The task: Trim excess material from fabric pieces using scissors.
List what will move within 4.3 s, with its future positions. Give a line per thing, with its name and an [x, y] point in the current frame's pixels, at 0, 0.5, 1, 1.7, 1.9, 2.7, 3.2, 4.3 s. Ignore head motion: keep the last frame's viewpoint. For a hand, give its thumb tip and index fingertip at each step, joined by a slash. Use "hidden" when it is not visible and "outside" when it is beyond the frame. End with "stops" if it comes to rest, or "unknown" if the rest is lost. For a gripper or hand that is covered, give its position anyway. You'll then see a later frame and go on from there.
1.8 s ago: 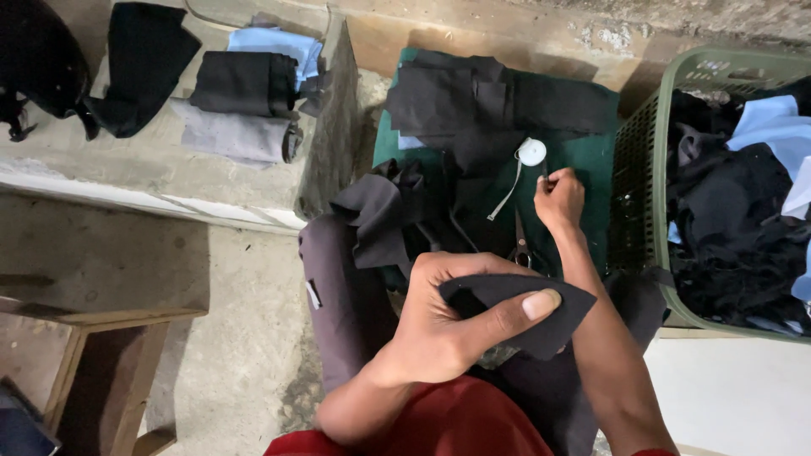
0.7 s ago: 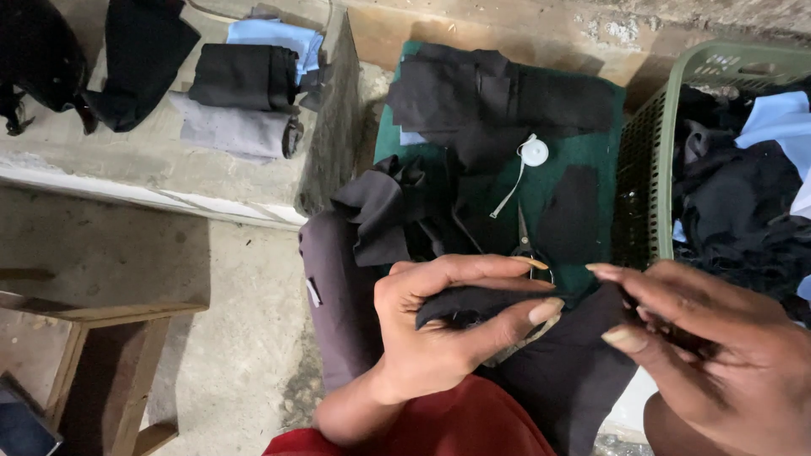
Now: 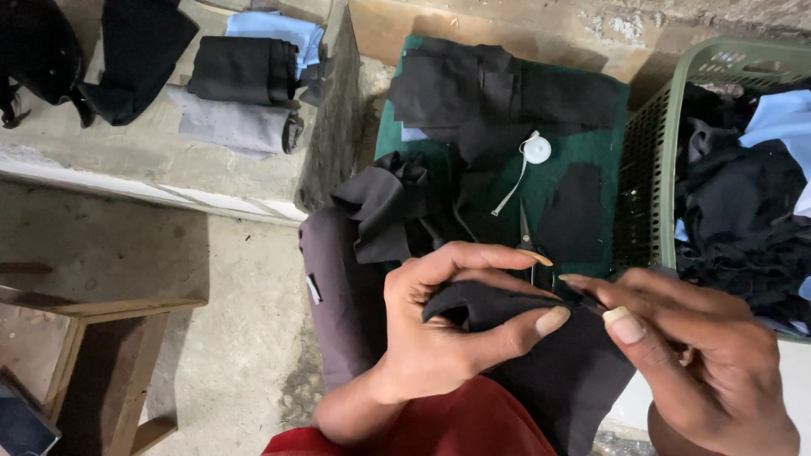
small black fabric piece: [492, 307] [493, 307] [494, 308] [498, 311] [499, 311] [501, 313] [501, 312] [469, 318]
small black thread snips: [611, 317] [601, 321] [599, 320] [597, 323] [595, 323] [594, 324] [613, 324] [600, 333]
left hand: [560, 314]/[533, 264] [560, 318]/[527, 257] [563, 320]/[526, 258] [566, 326]/[531, 256] [567, 327]/[530, 256] [565, 328]/[533, 254] [559, 322]/[530, 253] [499, 330]/[502, 308]
right hand: [611, 319]/[583, 282] [590, 321]/[567, 279] [586, 319]/[563, 280] [586, 322]/[561, 281] [582, 320]/[560, 284] [581, 322]/[558, 285] [581, 334]/[568, 282] [600, 343]/[565, 286]

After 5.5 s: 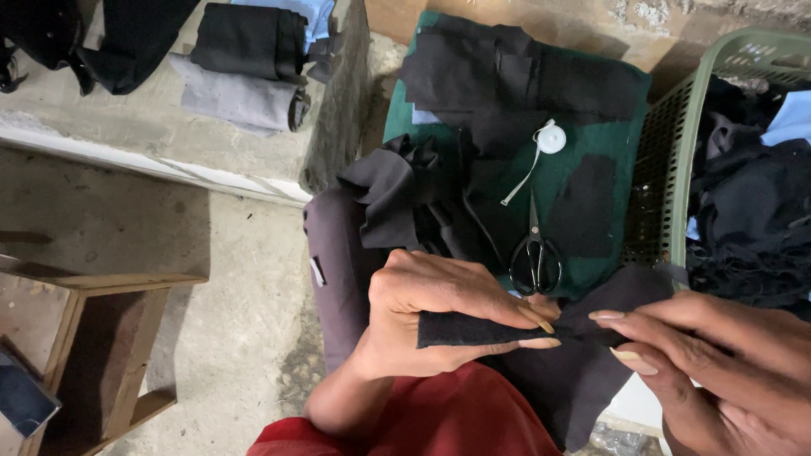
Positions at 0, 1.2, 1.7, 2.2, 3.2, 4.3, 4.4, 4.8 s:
right hand: [623, 345]/[595, 322] [620, 336]/[592, 312] [626, 335]/[601, 313] [625, 337]/[586, 310] [625, 331]/[584, 310] [620, 333]/[586, 311] [618, 335]/[587, 313] [631, 335]/[595, 307]

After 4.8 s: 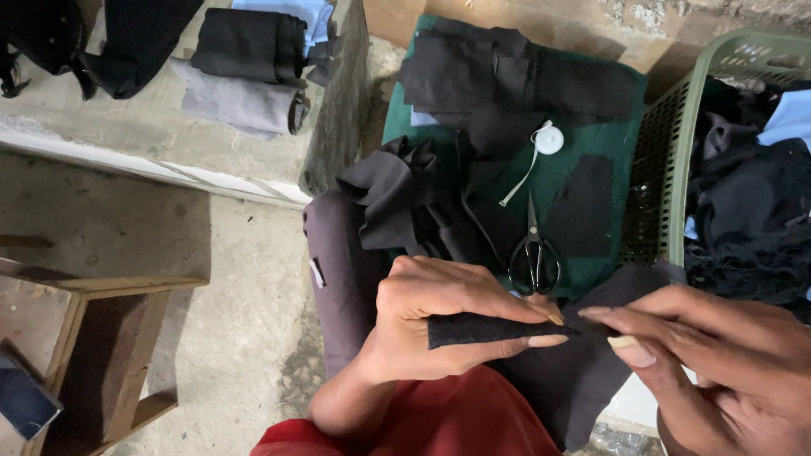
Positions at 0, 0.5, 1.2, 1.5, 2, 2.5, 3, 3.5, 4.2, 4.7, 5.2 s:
small black thread snips: [610, 332] [606, 332] [604, 332] [602, 333] [602, 332] [603, 331] [601, 334] [600, 332] [597, 333] stops
left hand: [541, 337]/[540, 316] [543, 339]/[544, 313] [546, 342]/[550, 313] [549, 342]/[548, 313] [553, 345]/[551, 313] [549, 343]/[551, 310] [551, 344]/[555, 314] [553, 343]/[554, 308] [551, 344]/[556, 306] [553, 350]/[560, 308] [556, 350]/[561, 311]
right hand: [625, 332]/[590, 305] [613, 330]/[586, 310] [613, 328]/[588, 310] [613, 328]/[589, 319] [606, 327]/[583, 312] [611, 333]/[580, 307] [605, 330]/[585, 317] [598, 328]/[584, 314] [601, 335]/[582, 317] [602, 345]/[578, 316] [596, 337]/[588, 326]

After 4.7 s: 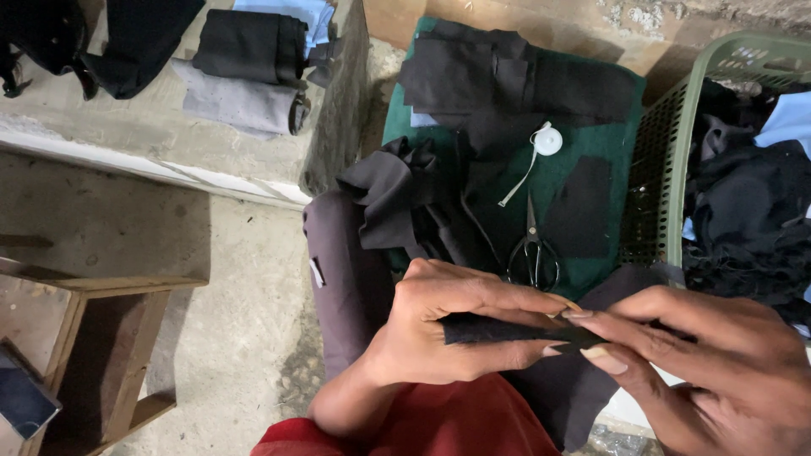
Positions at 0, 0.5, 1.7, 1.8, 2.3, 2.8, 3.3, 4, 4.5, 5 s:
small black thread snips: [596, 334] [590, 335] [585, 336] [584, 336] [578, 338] [581, 338] [635, 343] [618, 325] [611, 329] [608, 329]
left hand: [552, 348]/[560, 307] [555, 348]/[560, 309] [560, 351]/[567, 308] [560, 354]/[570, 309] [557, 351]/[567, 309] [563, 354]/[572, 310] [562, 340]/[565, 245] [551, 335]/[553, 317] stops
right hand: [601, 343]/[577, 315] [595, 336]/[587, 325] [583, 346]/[568, 313] [589, 346]/[574, 319] [576, 347]/[564, 306] [584, 352]/[566, 315] [580, 335]/[577, 315] [625, 327]/[586, 292] [612, 330]/[581, 299] [608, 327]/[586, 310]

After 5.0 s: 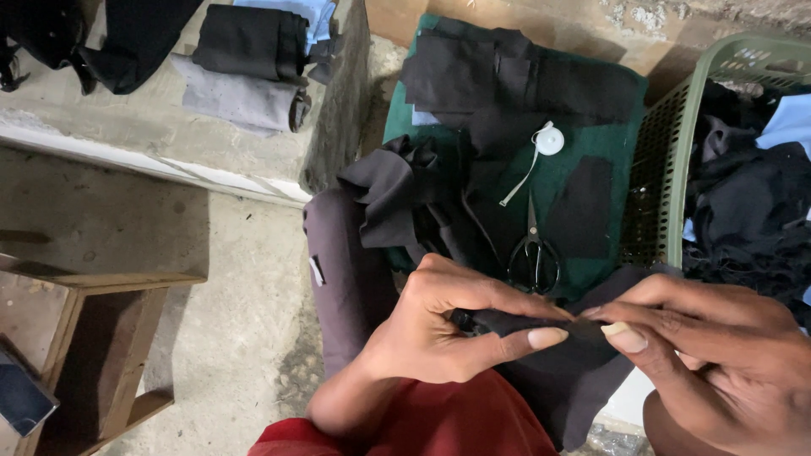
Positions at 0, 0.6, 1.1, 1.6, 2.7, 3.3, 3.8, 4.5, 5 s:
right hand: [613, 328]/[590, 311] [619, 328]/[583, 302] [615, 323]/[592, 309] [612, 322]/[590, 302] [602, 327]/[586, 307] [600, 327]/[582, 303] [599, 327]/[581, 299] [601, 324]/[583, 297] [597, 325]/[571, 296]

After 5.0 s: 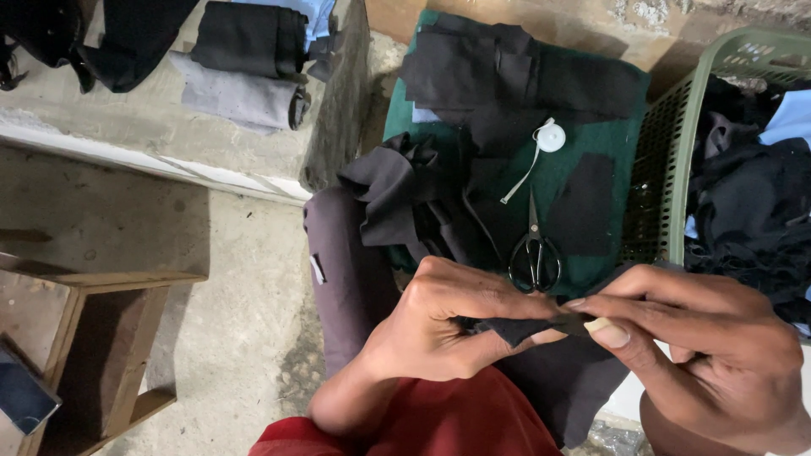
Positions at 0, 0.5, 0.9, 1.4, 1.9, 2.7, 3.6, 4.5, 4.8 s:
small black fabric piece: [518, 329] [520, 332] [521, 314] [535, 299] [549, 309] [545, 277] [540, 290] [547, 303] [550, 305]
small black thread snips: [598, 324] [597, 325] [637, 337] [646, 356] [642, 329] [603, 320] [605, 338] [606, 346] [607, 347]
left hand: [545, 338]/[557, 313] [543, 337]/[555, 318] [541, 318]/[555, 308] [525, 302]/[529, 291] [530, 310]/[551, 305] [536, 316]/[552, 307] [536, 336]/[549, 327] [549, 351]/[561, 339] [552, 353]/[563, 345]
right hand: [597, 322]/[571, 293] [596, 324]/[575, 302] [572, 327]/[594, 330] [592, 329]/[603, 303] [643, 340]/[621, 291] [594, 313]/[585, 302] [601, 349]/[584, 308] [605, 356]/[591, 317] [600, 353]/[588, 320]

